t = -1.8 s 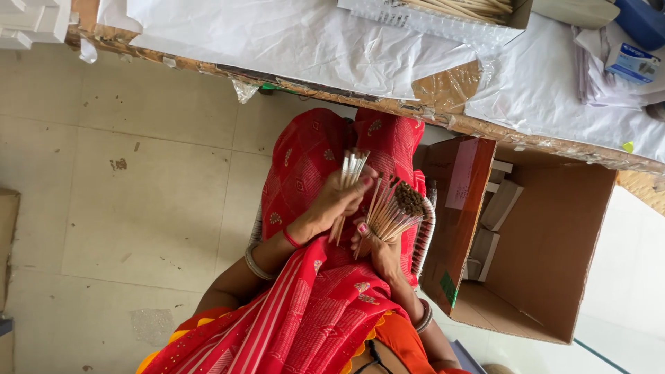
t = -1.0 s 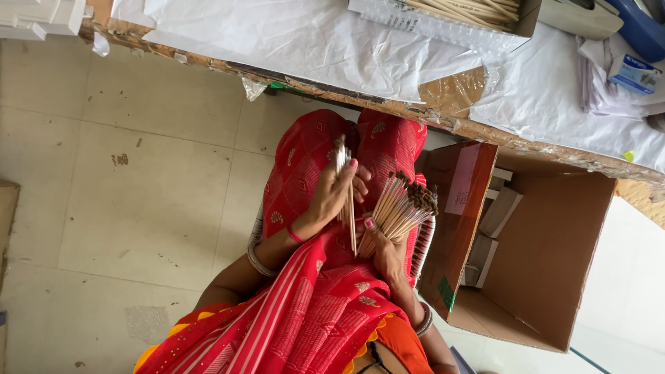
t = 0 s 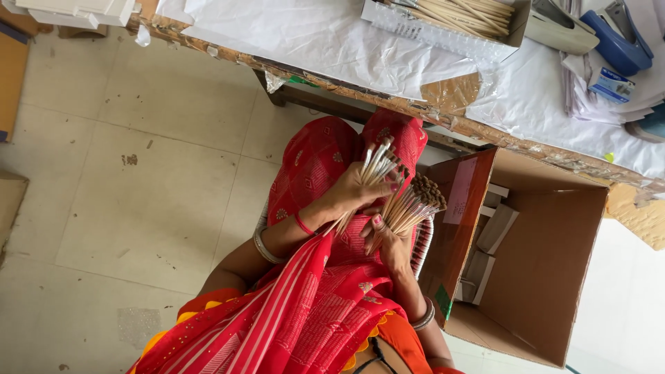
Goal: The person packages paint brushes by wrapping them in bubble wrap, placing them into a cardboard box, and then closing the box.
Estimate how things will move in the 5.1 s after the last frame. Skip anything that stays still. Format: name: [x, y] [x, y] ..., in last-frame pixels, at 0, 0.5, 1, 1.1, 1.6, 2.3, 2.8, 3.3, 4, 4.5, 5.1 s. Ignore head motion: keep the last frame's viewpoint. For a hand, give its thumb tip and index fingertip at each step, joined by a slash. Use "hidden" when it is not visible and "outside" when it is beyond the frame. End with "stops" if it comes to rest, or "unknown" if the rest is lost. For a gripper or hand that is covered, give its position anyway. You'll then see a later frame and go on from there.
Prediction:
bunch of wooden paint brushes: [362, 187] [350, 184] [363, 185] [357, 181] [353, 185] [354, 192] [353, 187] [360, 190] [362, 196] [342, 195] [361, 189]
fanned bunch of paint brushes: [406, 212] [403, 210] [402, 210] [404, 211] [391, 209] [396, 211] stops
left hand: [387, 182]/[389, 183] [378, 173]/[381, 179] [387, 185]/[386, 185] [381, 182]/[378, 187] [382, 184]/[377, 176] [385, 186]/[381, 180] [381, 183]/[379, 175] [383, 183]/[383, 174] [393, 197]/[391, 186] [370, 198]/[363, 194] [385, 187]/[383, 182]
right hand: [377, 215]/[371, 213] [375, 215]/[370, 207] [373, 214]/[367, 212] [375, 214]/[367, 212] [370, 217]/[364, 211] [374, 218]/[364, 214] [380, 218]/[366, 217] [380, 219]/[369, 220] [377, 222]/[368, 221] [381, 231]/[371, 226] [384, 221]/[370, 224]

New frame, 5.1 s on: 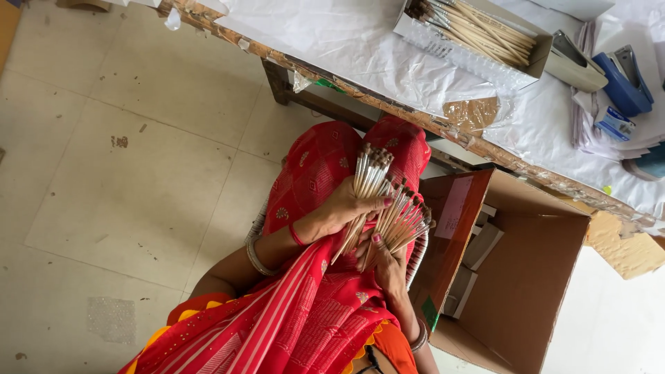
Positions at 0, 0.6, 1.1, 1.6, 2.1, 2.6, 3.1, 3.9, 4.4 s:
bunch of wooden paint brushes: [362, 199] [360, 191] [364, 203] [366, 209] [371, 220] [369, 221] [344, 225] [270, 47] [233, 53]
fanned bunch of paint brushes: [397, 225] [400, 227] [399, 231] [396, 235] [397, 241] hidden hidden hidden hidden
single wooden paint brush: hidden hidden hidden hidden hidden [391, 239] [359, 58] outside outside
left hand: [385, 200]/[383, 195] [386, 195]/[384, 188] [388, 203]/[388, 192] [391, 216]/[390, 205] [397, 224]/[398, 210] [388, 229]/[392, 219] [359, 224]/[357, 212] [294, 52]/[277, 41] [273, 56]/[255, 41]
right hand: [379, 233]/[365, 235] [384, 232]/[365, 241] [384, 233]/[364, 244] [384, 241]/[358, 250] [383, 251]/[377, 261] [381, 250]/[368, 262] [351, 71]/[342, 53] outside [607, 123]/[604, 115]

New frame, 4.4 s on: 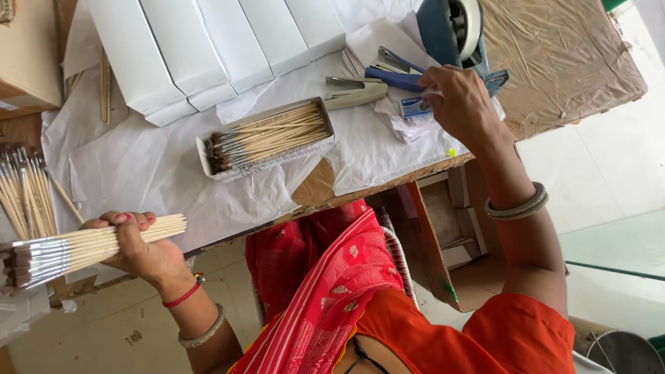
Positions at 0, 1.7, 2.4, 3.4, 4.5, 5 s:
bunch of wooden paint brushes: [91, 247] hidden [389, 166] [255, 112] [272, 139] [276, 148]
small white paper sheet: hidden hidden [402, 116] [290, 125] hidden hidden
right hand: [427, 91]/[422, 87] [401, 116]/[400, 119] [424, 87]/[418, 88] [310, 127]/[311, 128] [278, 183]/[281, 123] [355, 127]/[347, 97]

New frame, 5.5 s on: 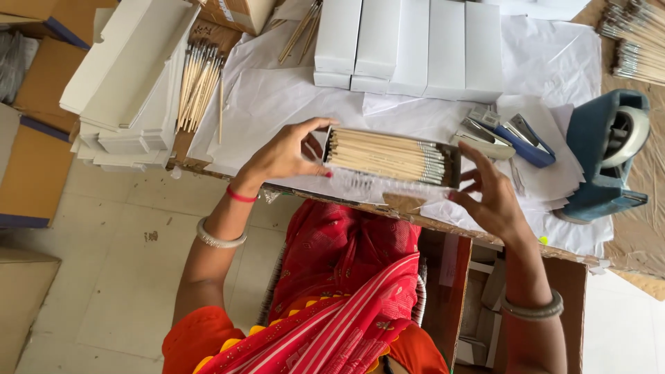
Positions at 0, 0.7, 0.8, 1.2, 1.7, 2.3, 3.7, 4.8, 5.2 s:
bunch of wooden paint brushes: [389, 157] [373, 165] [373, 165] [373, 165] [373, 165] [373, 165] hidden hidden hidden
white cardboard brush box: [392, 159] [381, 168] [381, 168] [381, 168] [381, 168] [381, 168] [381, 168] [391, 169] [391, 171]
bubble wrap sheet: [382, 189] [375, 212] [375, 212] [375, 212] [375, 212] [375, 212] [375, 212] [387, 166] [395, 165]
small white paper sheet: hidden hidden hidden hidden [510, 166] [539, 141] [376, 165] [387, 169] [387, 169]
left hand: [330, 174]/[339, 121] [283, 167]/[280, 130] [279, 163]/[275, 134] [277, 162]/[274, 140] [443, 209]/[459, 199] [530, 200]/[526, 159] [408, 205]/[397, 151] [356, 151]/[340, 154] [350, 145]/[341, 150]
right hand: [448, 195]/[461, 142] [439, 336]/[432, 338] outside [520, 178]/[521, 178] [532, 154]/[521, 161] [587, 124]/[568, 128] [409, 194]/[410, 163] [443, 166]/[435, 163] [419, 179]/[417, 152]

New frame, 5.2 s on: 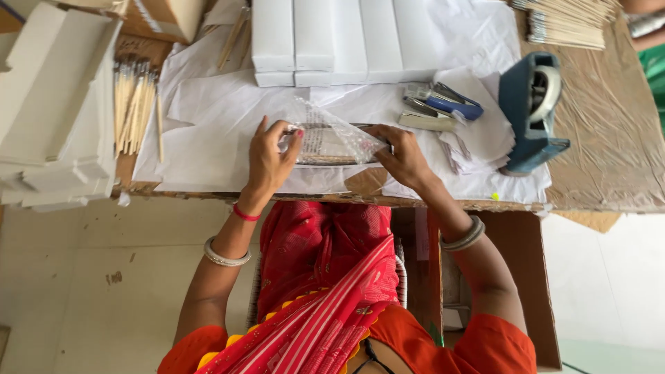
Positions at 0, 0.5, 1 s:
white cardboard brush box: [335, 144] [339, 157] [337, 168]
bubble wrap sheet: [332, 135] [340, 144] [329, 166]
left hand: [300, 131]/[292, 138] [293, 134]/[272, 99] [286, 137]/[278, 135]
right hand: [373, 155]/[366, 129] [360, 134]/[365, 122] [322, 149]/[332, 146]

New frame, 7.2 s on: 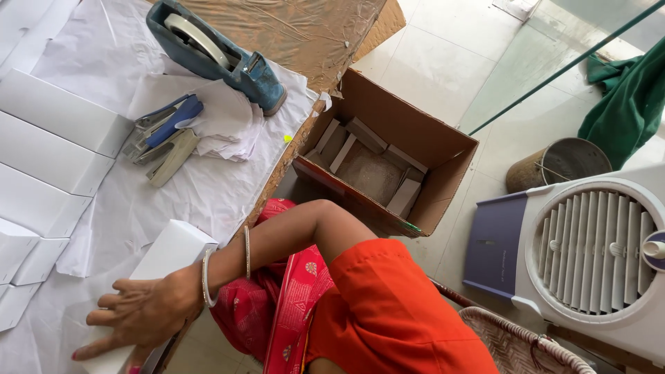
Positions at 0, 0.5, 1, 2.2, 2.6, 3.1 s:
white cardboard brush box: [151, 296] [175, 295] [163, 270] [176, 260] [173, 258] [180, 260]
left hand: [72, 363]/[58, 349] [180, 321]/[124, 295] [162, 314]/[147, 285] [174, 282]/[166, 275] [168, 283]/[159, 275] [174, 288]/[166, 279]
right hand: outside/[76, 363] [212, 321]/[155, 285] [157, 290]/[134, 269] [293, 45]/[288, 41] [272, 45]/[275, 51] [292, 72]/[298, 73]

